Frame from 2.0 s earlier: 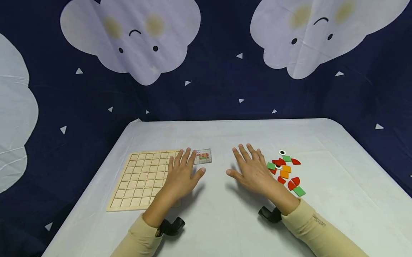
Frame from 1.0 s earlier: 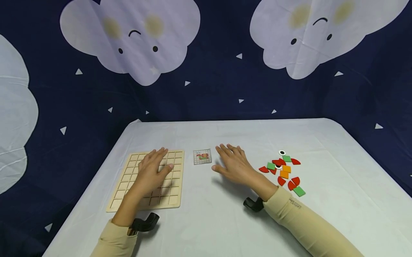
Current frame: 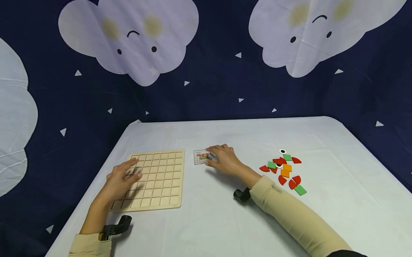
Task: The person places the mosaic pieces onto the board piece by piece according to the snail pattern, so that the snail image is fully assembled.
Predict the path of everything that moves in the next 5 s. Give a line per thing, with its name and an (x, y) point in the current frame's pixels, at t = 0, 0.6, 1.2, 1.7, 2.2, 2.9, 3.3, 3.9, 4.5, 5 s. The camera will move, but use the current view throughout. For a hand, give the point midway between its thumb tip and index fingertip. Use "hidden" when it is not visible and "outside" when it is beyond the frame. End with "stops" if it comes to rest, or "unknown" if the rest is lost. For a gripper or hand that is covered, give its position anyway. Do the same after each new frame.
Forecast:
wooden grid board: (151, 179) (151, 179) (151, 179) (151, 179) (155, 180) (179, 179) (194, 178) (213, 177) (223, 176) (225, 176)
snail pattern card: (203, 156) (203, 156) (203, 157) (202, 157) (206, 157) (226, 156) (237, 156) (253, 155) (261, 155) (262, 155)
left hand: (139, 166) (127, 173) (122, 179) (122, 182) (127, 182) (151, 181) (165, 180) (184, 178) (195, 177) (197, 177)
right hand: (206, 156) (204, 157) (203, 155) (203, 156) (208, 158) (229, 157) (240, 156) (255, 156) (264, 155) (266, 155)

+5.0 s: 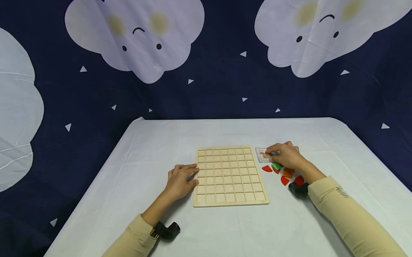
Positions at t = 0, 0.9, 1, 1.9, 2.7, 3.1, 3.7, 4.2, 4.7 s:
red quarter-circle piece: (299, 161) (299, 161) (299, 161) (299, 161) (299, 160) (293, 157) (259, 159) (246, 162) (244, 163)
right hand: (269, 155) (292, 165) (296, 169) (302, 162) (300, 161) (293, 159) (260, 160) (246, 163) (243, 164)

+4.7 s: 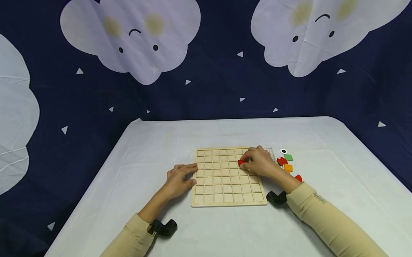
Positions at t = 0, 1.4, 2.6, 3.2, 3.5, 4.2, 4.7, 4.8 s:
red quarter-circle piece: (283, 180) (283, 180) (280, 178) (277, 176) (270, 173) (243, 168) stops
right hand: (241, 164) (281, 167) (284, 182) (276, 178) (268, 175) (241, 170) stops

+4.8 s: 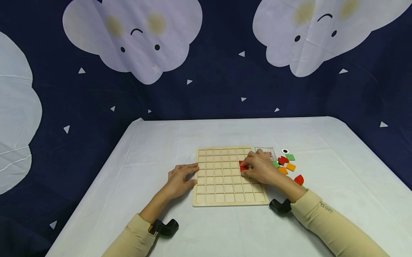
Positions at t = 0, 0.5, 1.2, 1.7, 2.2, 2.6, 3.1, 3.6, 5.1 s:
orange square piece: (283, 171) (283, 171) (283, 171) (283, 171) (282, 171) (282, 171) (283, 175) (284, 176) (234, 162)
right hand: (242, 171) (244, 170) (278, 166) (285, 170) (285, 171) (284, 171) (286, 175) (286, 177) (235, 163)

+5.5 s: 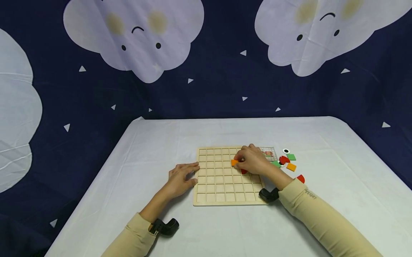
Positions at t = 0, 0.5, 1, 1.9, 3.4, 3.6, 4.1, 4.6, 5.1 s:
orange square piece: (292, 167) (292, 167) (291, 167) (291, 166) (256, 167) (247, 168) (237, 169) stops
right hand: (235, 164) (235, 165) (253, 157) (292, 165) (257, 168) (247, 168) (236, 171) (235, 172) (240, 170)

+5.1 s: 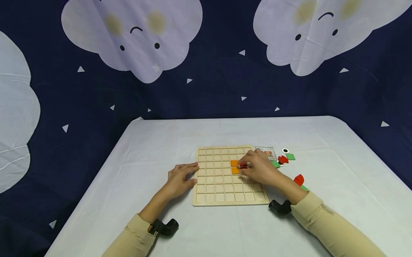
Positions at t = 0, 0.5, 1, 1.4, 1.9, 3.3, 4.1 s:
red quarter-circle piece: (266, 167) (266, 167) (266, 167) (267, 167) (267, 171) (256, 167) (226, 162)
right hand: (240, 170) (268, 166) (283, 172) (269, 168) (271, 173) (259, 168) (228, 163)

